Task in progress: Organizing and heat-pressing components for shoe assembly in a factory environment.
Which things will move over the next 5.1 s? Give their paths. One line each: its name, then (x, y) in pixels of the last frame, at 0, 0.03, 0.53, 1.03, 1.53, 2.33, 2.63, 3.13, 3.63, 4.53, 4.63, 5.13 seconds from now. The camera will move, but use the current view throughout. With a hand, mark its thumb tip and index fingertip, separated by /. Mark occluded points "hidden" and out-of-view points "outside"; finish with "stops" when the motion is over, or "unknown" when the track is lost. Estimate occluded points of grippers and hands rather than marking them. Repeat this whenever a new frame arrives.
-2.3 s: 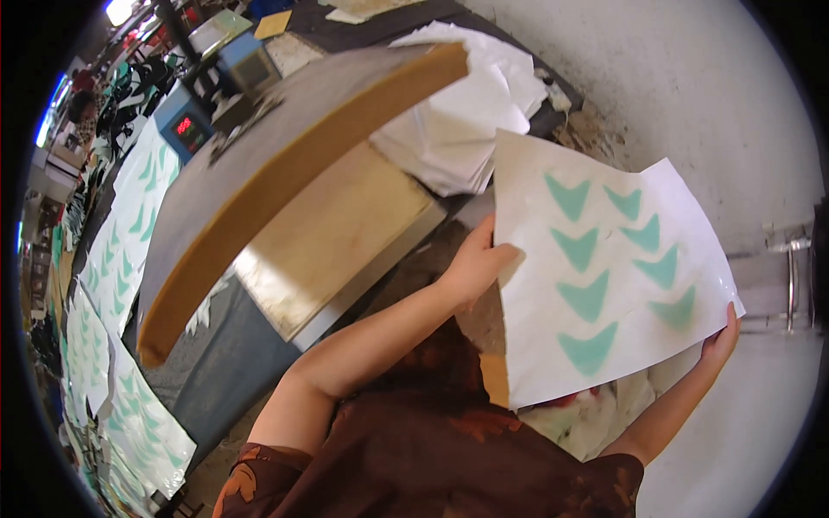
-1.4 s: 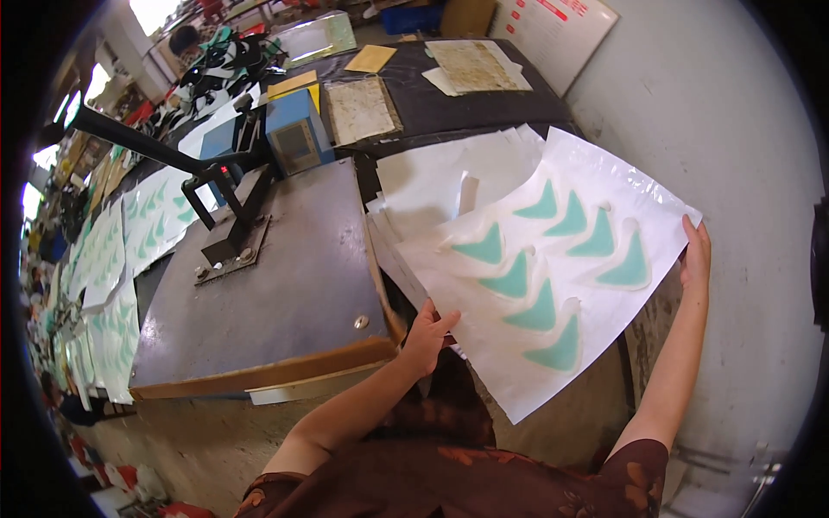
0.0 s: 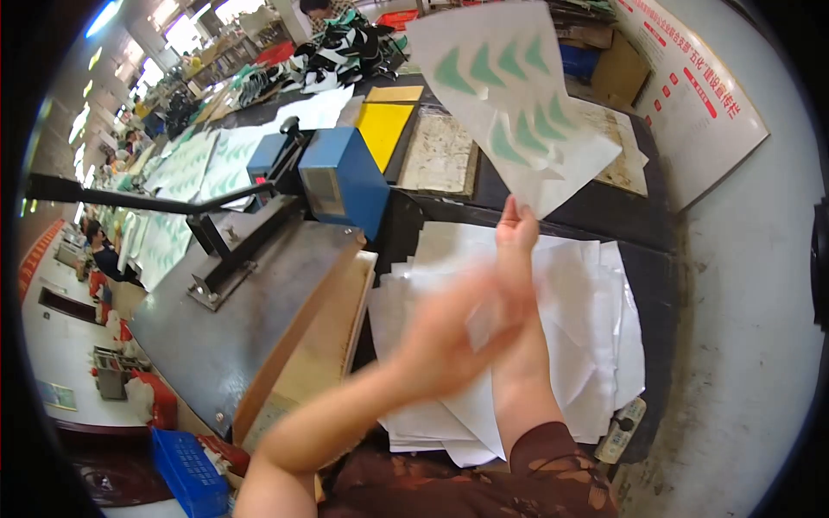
large white sheet with eight green chevrons: (508, 101) (506, 106) (480, 129) (444, 156) (444, 156) (444, 156) (444, 156) (444, 156) (444, 156) hidden hidden hidden
glossy blank release paper sheet: (473, 376) (473, 376) (473, 376) (473, 376) (473, 376) (419, 351) (402, 331) (514, 330) (341, 404) hidden hidden hidden
white and green chevron shoe piece: hidden hidden hidden hidden hidden hidden hidden hidden hidden (257, 243) (254, 244) (215, 249)
left hand: (510, 319)/(518, 297) (498, 370)/(510, 352) (321, 483)/(317, 476) (332, 502)/(331, 495) (330, 481)/(332, 473) (290, 449)/(294, 444) (279, 448)/(283, 443) (292, 459)/(294, 452) (267, 436)/(269, 431) (192, 402)/(195, 399) (189, 376)/(191, 374) (195, 268)/(202, 259)
right hand: (531, 206)/(534, 197) (515, 200)/(521, 192) (441, 162)/(439, 157) (395, 186)/(390, 193) (477, 243)/(478, 238) (413, 334)/(423, 328) (463, 298)/(465, 292) (554, 343)/(565, 336) (321, 399)/(319, 386) (259, 245)/(269, 239) (258, 245)/(264, 239) (222, 249)/(225, 247)

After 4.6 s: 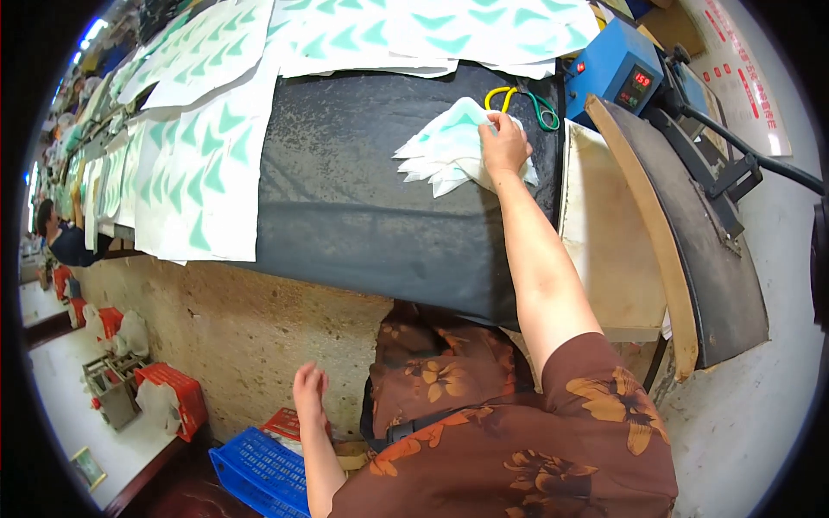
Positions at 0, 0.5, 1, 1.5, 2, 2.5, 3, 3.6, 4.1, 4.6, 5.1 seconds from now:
white and green chevron shoe piece: (464, 126) (463, 127) (448, 167) (439, 190) (581, 188) (615, 163) (614, 164) (607, 161) stops
left hand: (317, 371)/(315, 363) (393, 164)/(392, 146) (409, 201)/(417, 195) (430, 186)/(434, 186) (450, 252)/(453, 245) (400, 266)/(404, 263) (399, 239)/(402, 236) (450, 150)/(438, 130) (456, 147)/(449, 133) (459, 138)/(451, 128) (462, 127)/(458, 115)
right hand: (483, 129)/(492, 122) (499, 131)/(500, 126) (484, 166)/(482, 158) (455, 189)/(454, 189) (603, 192)/(601, 191) (630, 167)/(634, 167) (626, 171)/(633, 169) (488, 149)/(494, 132) (482, 154)/(491, 132) (480, 160)/(485, 135) (488, 145)/(488, 147)

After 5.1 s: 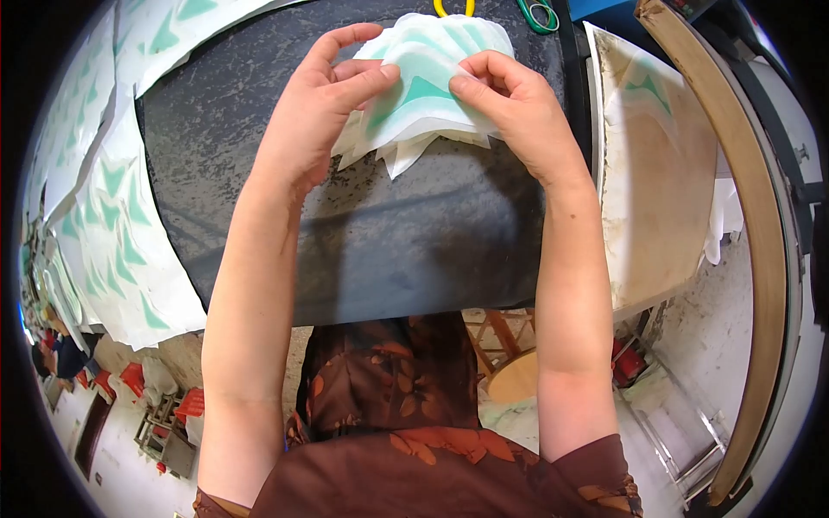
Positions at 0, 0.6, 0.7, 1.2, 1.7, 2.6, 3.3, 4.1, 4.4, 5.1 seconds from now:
white and green chevron shoe piece: (420, 93) (533, 151) (593, 193) (647, 144) (647, 141) hidden (650, 143) stops
white and green chevron shoe piece: hidden (416, 62) (416, 62) (416, 62) (416, 62) (416, 62) (432, 70) (635, 214) (640, 201) (639, 200)
left hand: (398, 68)/(386, 44) (463, 202)/(454, 158) (517, 246)/(518, 210) (470, 294)/(476, 279) (431, 280)/(434, 266) (370, 126)/(353, 101) (405, 75)/(392, 75) (492, 306)/(498, 292) (453, 303)/(456, 291) (385, 209)/(385, 196)
right hand: (455, 84)/(455, 84) (570, 152)/(562, 148) (624, 188)/(616, 182) (666, 149)/(663, 144) (660, 142)/(660, 140) (572, 113)/(577, 84) (472, 80)/(481, 44) (662, 221)/(659, 215) (664, 207)/(661, 204) (659, 203)/(662, 201)

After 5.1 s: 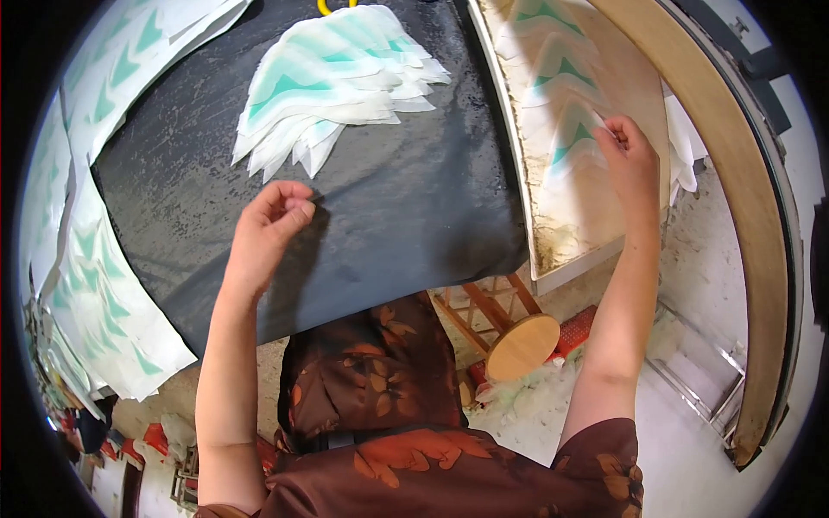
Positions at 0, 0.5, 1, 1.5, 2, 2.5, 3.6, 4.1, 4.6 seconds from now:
white and green chevron shoe piece: (285, 85) (285, 85) (285, 85) (288, 89) (279, 97) (417, 162) (575, 184) (580, 199) (580, 199)
left hand: (309, 209)/(308, 198) (286, 191)/(286, 183) (276, 118)/(247, 90) (278, 118)/(255, 88) (271, 115)/(247, 91) (342, 236)/(346, 227) (428, 319)/(426, 309) (319, 214)/(303, 188) (265, 103)/(249, 84)
right hand: (598, 131)/(604, 129) (597, 128)/(602, 124) (369, 123)/(370, 88) (324, 81)/(334, 57) (293, 91)/(298, 83) (453, 153)/(451, 139) (587, 180)/(594, 170) (537, 193)/(545, 153) (333, 73)/(336, 49)

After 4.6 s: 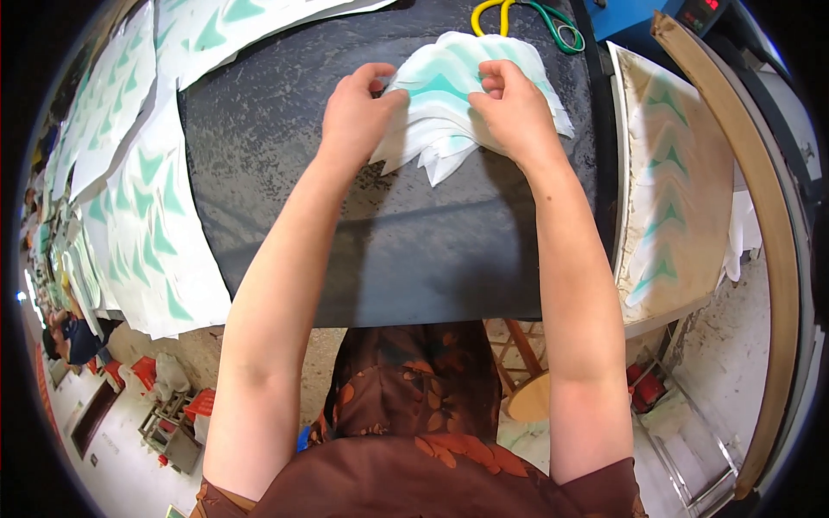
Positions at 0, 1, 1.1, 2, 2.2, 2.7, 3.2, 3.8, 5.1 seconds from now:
white and green chevron shoe piece: (439, 85) (435, 86) (435, 84) (616, 216) (724, 179) (731, 119) (728, 119) (715, 135) (715, 135)
white and green chevron shoe piece: hidden hidden hidden (498, 120) (498, 120) (498, 120) (498, 120) (498, 120) (444, 75)
left hand: (402, 97)/(387, 72) (414, 78)/(404, 72) (413, 77)/(405, 73) (522, 259)/(528, 193) (504, 285)/(507, 246) (403, 307)/(401, 283) (391, 303)/(387, 279) (401, 286)/(398, 264) (414, 93)/(410, 99)
right hand: (479, 94)/(484, 72) (464, 83)/(473, 82) (465, 81)/(471, 81) (657, 198)/(648, 192) (746, 190)/(740, 178) (741, 121)/(737, 119) (734, 114)/(733, 112) (753, 161)/(756, 152) (476, 106)/(471, 92)

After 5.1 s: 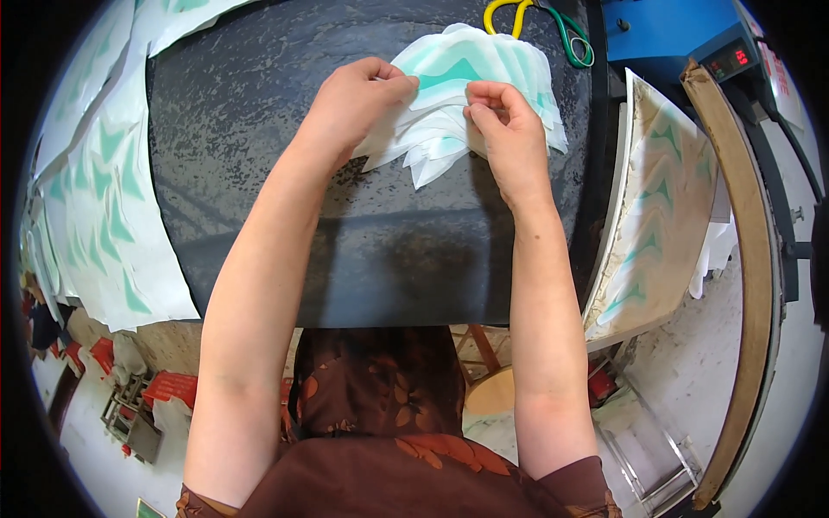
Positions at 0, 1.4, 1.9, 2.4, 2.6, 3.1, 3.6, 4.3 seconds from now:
white and green chevron shoe piece: (456, 74) (552, 214) (585, 306) (599, 316) (618, 322) (706, 257) (698, 206) (698, 212)
left hand: (412, 85)/(404, 90) (461, 203)/(481, 156) (527, 299)/(527, 195) (530, 292)/(549, 227) (555, 324)/(572, 247) (535, 343)/(560, 311) (493, 327)/(498, 303) (442, 264)/(440, 235)
right hand: (475, 108)/(472, 91) (577, 178)/(572, 163) (601, 277)/(607, 240) (613, 300)/(619, 272) (633, 300)/(635, 276) (720, 251)/(716, 242) (706, 191)/(705, 182) (719, 210)/(726, 203)

